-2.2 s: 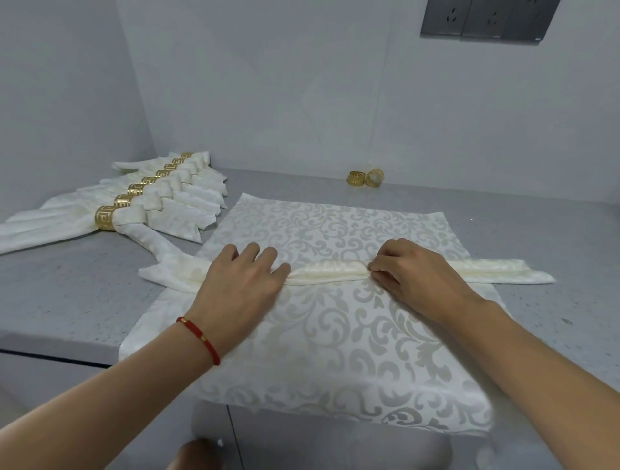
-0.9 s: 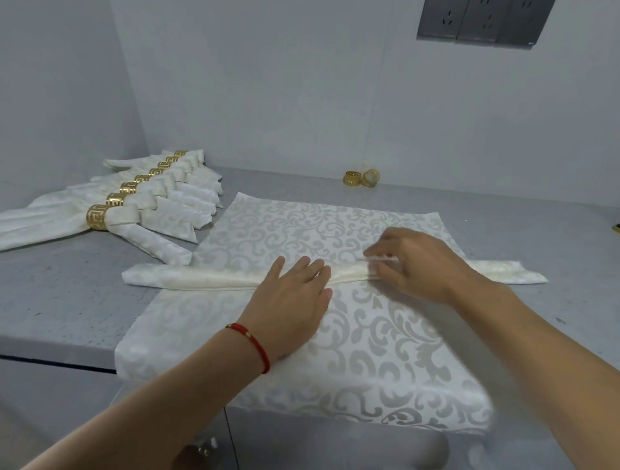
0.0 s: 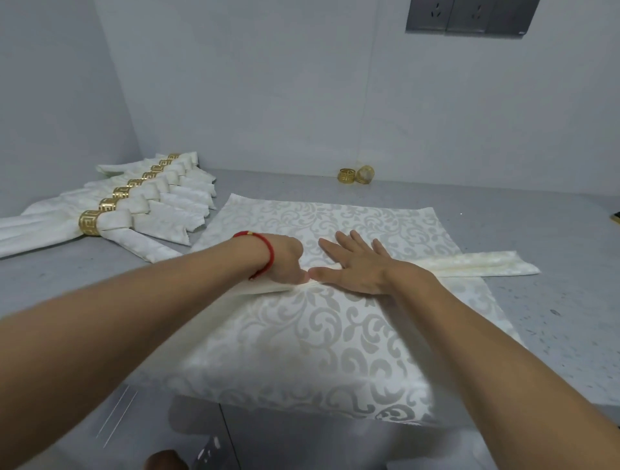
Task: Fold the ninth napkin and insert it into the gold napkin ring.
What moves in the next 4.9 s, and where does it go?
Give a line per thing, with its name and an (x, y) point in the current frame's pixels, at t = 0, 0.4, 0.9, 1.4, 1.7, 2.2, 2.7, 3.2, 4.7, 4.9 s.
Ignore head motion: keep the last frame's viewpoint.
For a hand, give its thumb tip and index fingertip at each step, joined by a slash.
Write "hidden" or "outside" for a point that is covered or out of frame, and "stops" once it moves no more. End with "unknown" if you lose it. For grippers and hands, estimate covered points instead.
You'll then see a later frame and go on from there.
cream patterned cloth napkin: (334, 271) (307, 277) (347, 271) (338, 272) (319, 272) (312, 271) (310, 272) (313, 273) (319, 260) (321, 260)
left hand: (310, 274)/(291, 270) (295, 269)/(307, 277) (324, 268)/(313, 273) (311, 265)/(304, 269) (288, 266)/(276, 268) (287, 270)/(274, 270) (284, 268)/(274, 272) (308, 256)/(291, 262) (310, 266)/(304, 252) (309, 263)/(306, 246)
right hand: (310, 271)/(320, 238) (310, 270)/(321, 238) (362, 245)/(347, 242) (375, 248)/(378, 263) (346, 266)/(361, 269) (340, 250)/(346, 260) (323, 258)/(343, 259) (323, 256)/(341, 260) (319, 252)/(316, 251) (319, 253)/(316, 252)

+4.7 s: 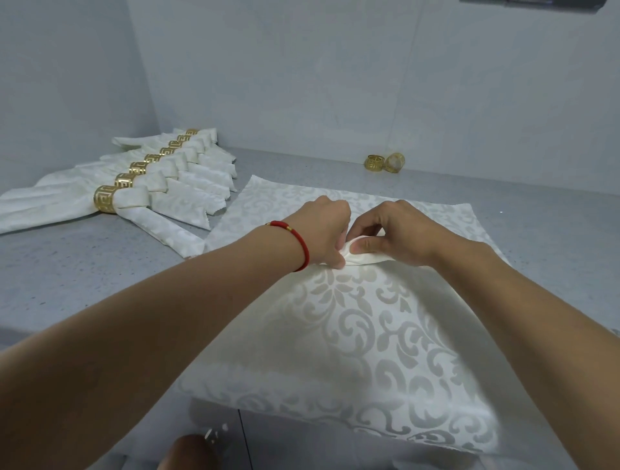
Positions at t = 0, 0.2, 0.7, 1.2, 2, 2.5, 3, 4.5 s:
cream patterned cloth napkin: (351, 255) (353, 256) (339, 204) (328, 190) (322, 185) (332, 189) (337, 186) (354, 189)
gold napkin ring: (394, 162) (394, 162) (394, 162) (394, 159) (418, 162) (416, 190) (402, 194) (384, 188)
left hand: (340, 260)/(336, 246) (339, 257)/(339, 240) (315, 212)/(312, 201) (307, 197)/(303, 193) (305, 194)/(297, 192) (300, 196)/(300, 195) (307, 200)/(307, 195) (326, 206)/(330, 201)
right hand: (350, 246)/(346, 245) (351, 247)/(348, 245) (415, 180)/(403, 197) (395, 180)/(401, 160) (417, 161)/(423, 166) (400, 201)/(422, 176) (386, 214)/(398, 184) (369, 201)/(388, 178)

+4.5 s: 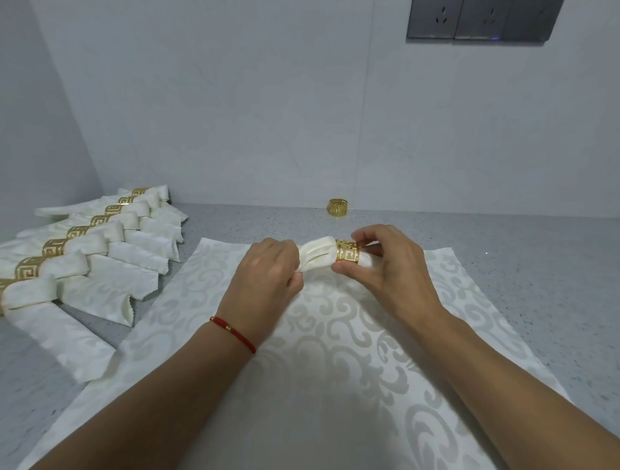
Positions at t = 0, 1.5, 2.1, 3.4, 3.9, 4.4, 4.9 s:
cream patterned cloth napkin: (314, 253) (315, 254) (314, 247) (326, 255) (305, 259) (311, 252) (319, 265)
gold napkin ring: (347, 252) (343, 251) (341, 250) (348, 251) (320, 258) (297, 256) (321, 264)
left hand: (282, 275)/(284, 272) (289, 273)/(290, 273) (283, 264)/(286, 266) (298, 271)/(306, 261) (343, 276)/(325, 248) (321, 271)/(301, 248) (304, 258)/(299, 243)
right hand: (332, 266)/(352, 236) (330, 261)/(363, 246) (354, 251)/(359, 244) (339, 254)/(344, 257) (326, 262)/(322, 261) (335, 242)/(335, 247) (353, 249)/(362, 259)

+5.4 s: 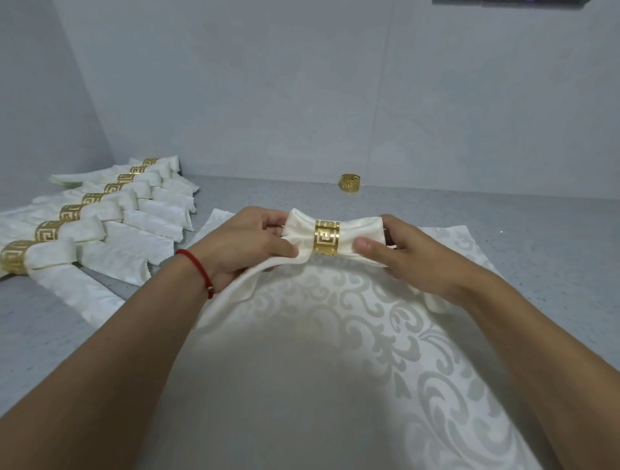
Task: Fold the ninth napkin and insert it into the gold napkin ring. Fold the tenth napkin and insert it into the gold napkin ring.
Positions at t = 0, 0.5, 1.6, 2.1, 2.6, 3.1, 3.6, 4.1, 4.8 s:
cream patterned cloth napkin: (326, 238) (315, 248) (323, 262) (316, 245) (60, 251) (4, 284) outside stops
gold napkin ring: (326, 237) (325, 247) (325, 261) (317, 243) (40, 250) outside stops
cream patterned cloth napkin: (331, 332) (331, 332) (331, 332) (331, 332) (331, 332) (331, 332) (321, 320) (393, 325) (387, 323)
left hand: (294, 256)/(309, 232) (305, 230)/(305, 247) (302, 267)/(299, 264) (291, 233)/(255, 242) (9, 236)/outside outside (204, 325)/(205, 307) (347, 304)/(351, 271) outside/(339, 444)
right hand: (356, 237)/(362, 240) (318, 269)/(327, 229) (354, 230)/(347, 252) (341, 232)/(368, 250) (59, 237)/(110, 246) (28, 261)/(56, 263) (332, 250)/(342, 248) (436, 326)/(447, 295) outside

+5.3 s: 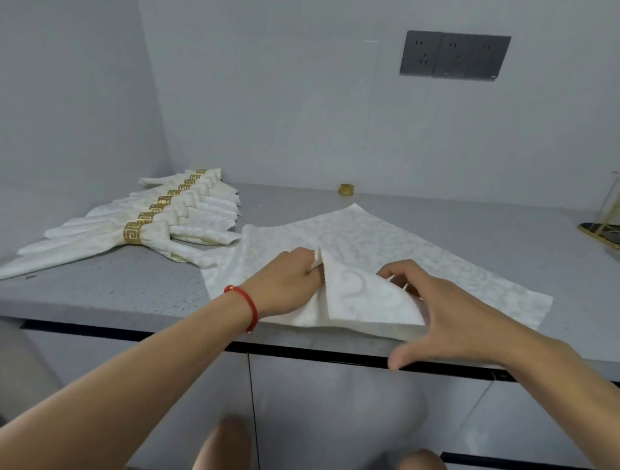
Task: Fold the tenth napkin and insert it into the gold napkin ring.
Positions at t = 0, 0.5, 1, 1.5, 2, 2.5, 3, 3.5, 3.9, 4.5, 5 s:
cream patterned cloth napkin: (363, 286) (350, 291) (346, 280) (341, 283) (344, 321) (340, 331) (345, 331) (348, 319) (350, 322) (344, 315) (346, 316)
left hand: (326, 265)/(307, 284) (327, 250)/(314, 247) (320, 211)/(317, 217) (320, 213)/(317, 214) (317, 235)/(317, 233) (311, 243)/(313, 242) (320, 232)/(321, 231) (346, 240)/(346, 238) (344, 225)/(343, 232) (331, 224)/(341, 230) (337, 230)/(342, 228)
right hand: (388, 363)/(377, 287) (375, 242)/(407, 243) (369, 220)/(375, 212) (353, 223)/(355, 227) (356, 251)/(360, 252) (357, 235)/(360, 238) (351, 231)/(360, 233) (358, 224)/(356, 226) (364, 231)/(353, 233) (356, 229)/(352, 229) (357, 232)/(357, 234)

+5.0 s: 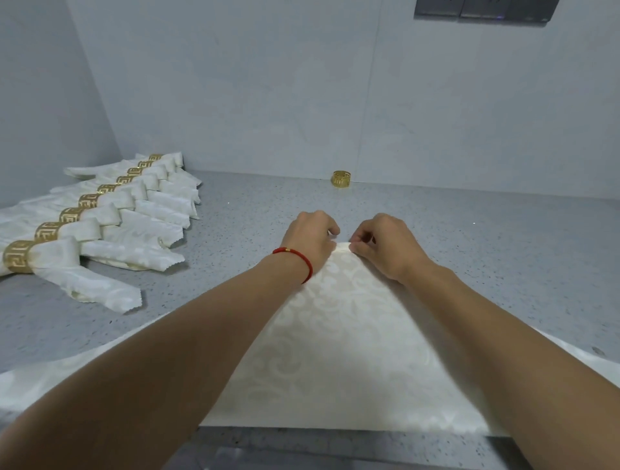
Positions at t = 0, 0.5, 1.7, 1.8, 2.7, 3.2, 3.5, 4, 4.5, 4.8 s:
cream patterned cloth napkin: (339, 344) (339, 340) (341, 330) (342, 328) (347, 323) (350, 325) (351, 325) (350, 325) (354, 335) (351, 333)
left hand: (326, 240)/(333, 237) (311, 250)/(323, 259) (304, 255)/(317, 255) (305, 255)/(323, 255) (309, 268)/(308, 276) (288, 277)/(303, 273) (290, 286)/(310, 284) (307, 277)/(315, 271) (299, 301)/(314, 301) (302, 291)/(306, 290)
right hand: (354, 244)/(354, 246) (358, 250)/(354, 249) (371, 256)/(367, 255) (375, 258)/(367, 255) (390, 267)/(382, 270) (396, 287)/(396, 285) (393, 273)/(394, 275) (398, 281)/(393, 277) (415, 307)/(409, 310) (405, 301)/(403, 299)

